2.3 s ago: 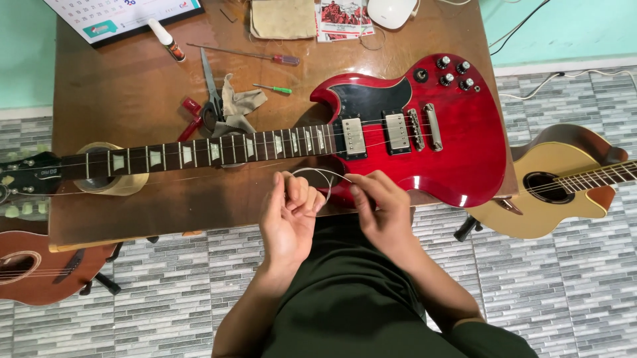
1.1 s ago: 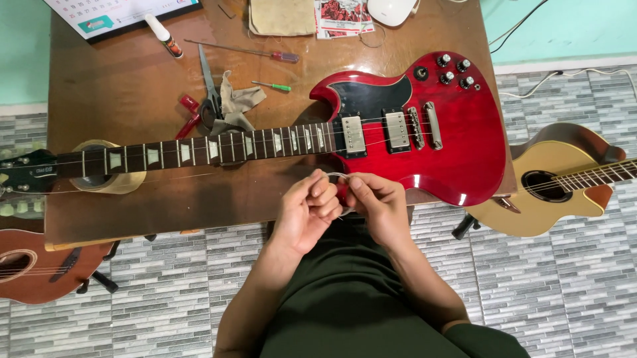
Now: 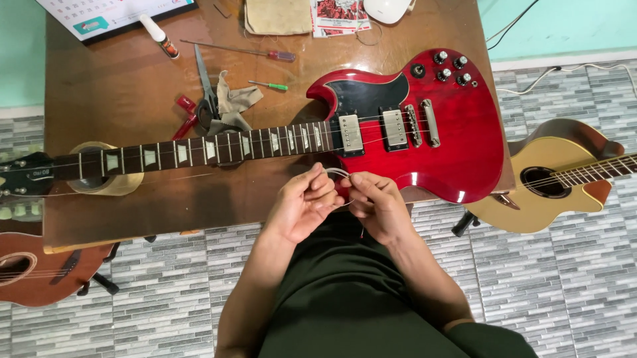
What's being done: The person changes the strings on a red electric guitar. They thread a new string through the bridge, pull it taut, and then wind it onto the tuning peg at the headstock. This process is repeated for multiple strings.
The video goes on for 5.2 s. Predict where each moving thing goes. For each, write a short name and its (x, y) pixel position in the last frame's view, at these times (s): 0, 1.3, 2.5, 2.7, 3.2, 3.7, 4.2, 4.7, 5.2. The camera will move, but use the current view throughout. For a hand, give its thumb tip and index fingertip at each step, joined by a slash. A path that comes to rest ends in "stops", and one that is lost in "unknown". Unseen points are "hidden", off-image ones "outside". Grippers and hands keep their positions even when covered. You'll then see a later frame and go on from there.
coiled metal guitar string: (334, 187) (330, 182) (328, 186) (330, 186) (325, 182) (312, 185) (321, 187) (324, 170) (325, 170)
left hand: (320, 162)/(313, 186) (306, 167)/(312, 193) (304, 165)/(311, 188) (307, 167)/(314, 190) (301, 172)/(314, 192) (284, 163)/(290, 184) (297, 168)/(307, 187) (293, 172)/(311, 192) (299, 172)/(307, 192)
right hand: (354, 177)/(345, 183) (344, 189)/(332, 195) (342, 184)/(336, 174) (352, 171)/(350, 164) (330, 203)/(321, 184) (345, 226)/(339, 227) (336, 193)/(334, 190) (340, 189)/(332, 189) (340, 175)/(346, 162)

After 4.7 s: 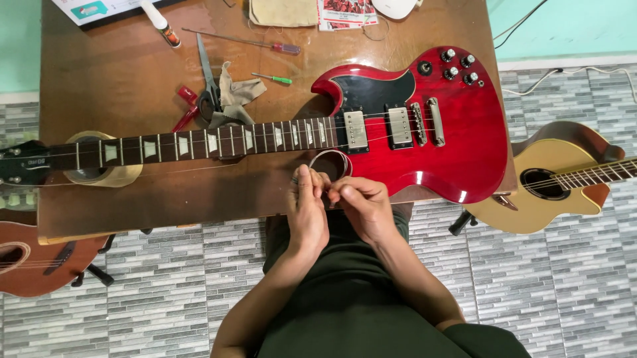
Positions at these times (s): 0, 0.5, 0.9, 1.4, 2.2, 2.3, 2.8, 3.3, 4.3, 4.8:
coiled metal guitar string: (329, 167) (330, 167) (335, 177) (336, 178) (341, 186) (334, 185) (342, 179) (331, 203) (349, 199) (342, 192)
left hand: (298, 168)/(315, 189) (304, 168)/(311, 189) (309, 173)/(321, 193) (309, 173)/(321, 193) (320, 181)/(327, 203) (314, 180)/(322, 199) (324, 180)/(324, 181) (319, 186)/(336, 180) (337, 183)/(344, 179) (331, 182)/(335, 174)
right hand: (345, 187)/(336, 187) (345, 172)/(352, 160) (346, 178)/(340, 174) (345, 182)/(341, 176) (352, 180)/(345, 171) (342, 193)/(331, 187) (342, 189)/(335, 184) (357, 199)/(350, 194) (373, 180)/(352, 182) (362, 184)/(360, 178)

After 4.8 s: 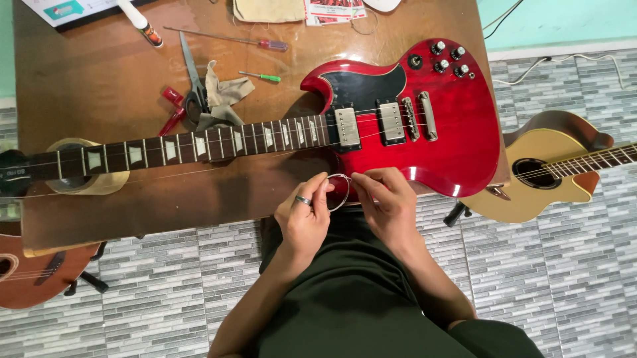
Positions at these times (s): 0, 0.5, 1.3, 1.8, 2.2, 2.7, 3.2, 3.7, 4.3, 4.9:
coiled metal guitar string: (334, 192) (342, 202) (345, 211) (336, 200) (345, 197) (335, 227) (397, 32) (153, 109) outside outside
long slack guitar string: (177, 174) (177, 174) (177, 174) (177, 174) (177, 174) (177, 174) (177, 174) hidden hidden outside
left hand: (323, 182)/(326, 174) (334, 185)/(331, 189) (339, 196)/(342, 194) (324, 186)/(329, 190) (327, 192)/(328, 181) (331, 200)/(330, 202) (324, 202)/(318, 184) (277, 172)/(277, 167) (52, 134)/(29, 128) outside
right hand: (354, 183)/(352, 177) (353, 179)/(352, 168) (352, 211)/(350, 217) (380, 186)/(339, 179) (350, 186)/(346, 179) (341, 201)/(338, 201) (396, 34)/(397, 41) (396, 140)/(391, 128) (261, 172)/(261, 169) (23, 124)/(30, 119)

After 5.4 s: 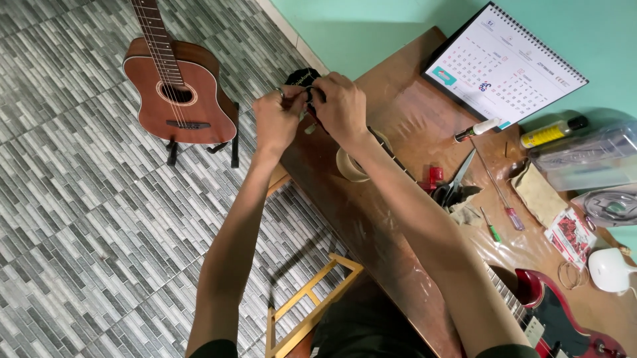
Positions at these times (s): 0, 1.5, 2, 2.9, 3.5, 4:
long slack guitar string: (308, 95) (294, 98) (298, 101) (297, 101) (298, 96) (299, 94)
left hand: (305, 95)/(305, 89) (291, 99)/(289, 97) (289, 96)/(292, 91) (293, 102)/(292, 98) (294, 96)/(295, 93) (295, 100)/(297, 93)
right hand: (316, 91)/(315, 87) (301, 90)/(302, 91) (298, 102)/(296, 101) (304, 89)/(297, 91) (305, 88)/(298, 82) (304, 87)/(299, 86)

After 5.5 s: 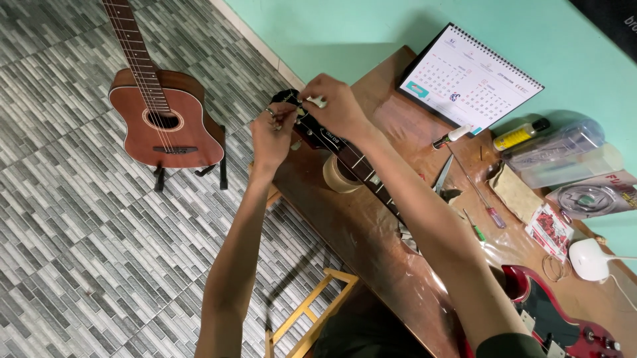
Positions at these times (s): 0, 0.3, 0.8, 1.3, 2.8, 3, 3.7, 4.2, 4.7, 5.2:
left hand: (294, 111)/(296, 106) (294, 114)/(292, 109) (293, 112)/(295, 110) (293, 109)/(296, 107) (295, 109)/(295, 107) (291, 111)/(294, 108) (289, 110)/(294, 107) (290, 94)/(294, 92) (297, 102)/(298, 97) (298, 108)/(298, 103)
right hand: (303, 105)/(298, 94) (303, 99)/(302, 104) (310, 103)/(307, 108) (310, 105)/(303, 105) (304, 108)/(306, 104) (305, 108)/(300, 105) (304, 111)/(300, 102) (304, 104)/(299, 94) (311, 96)/(305, 93) (314, 106)/(308, 100)

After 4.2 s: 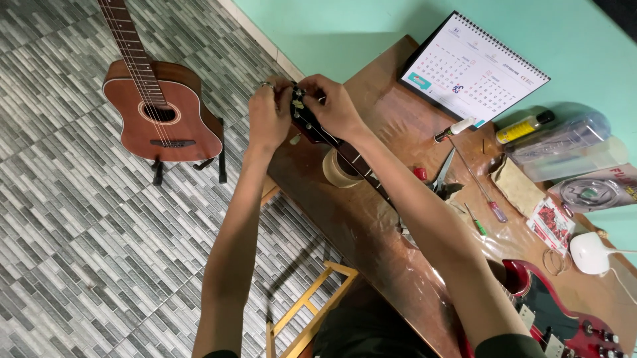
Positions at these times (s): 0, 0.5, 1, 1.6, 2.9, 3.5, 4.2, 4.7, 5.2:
left hand: (288, 86)/(292, 84) (295, 94)/(296, 89) (297, 101)/(296, 95) (287, 102)/(287, 91) (280, 94)/(287, 94) (287, 93)/(288, 87) (294, 92)/(293, 91) (294, 99)/(293, 93) (298, 94)/(303, 94)
right hand: (303, 96)/(298, 86) (310, 88)/(303, 84) (312, 99)/(306, 92) (307, 102)/(303, 94) (297, 98)/(299, 100) (309, 95)/(308, 94) (308, 86)/(305, 80) (307, 96)/(303, 92) (311, 96)/(305, 98)

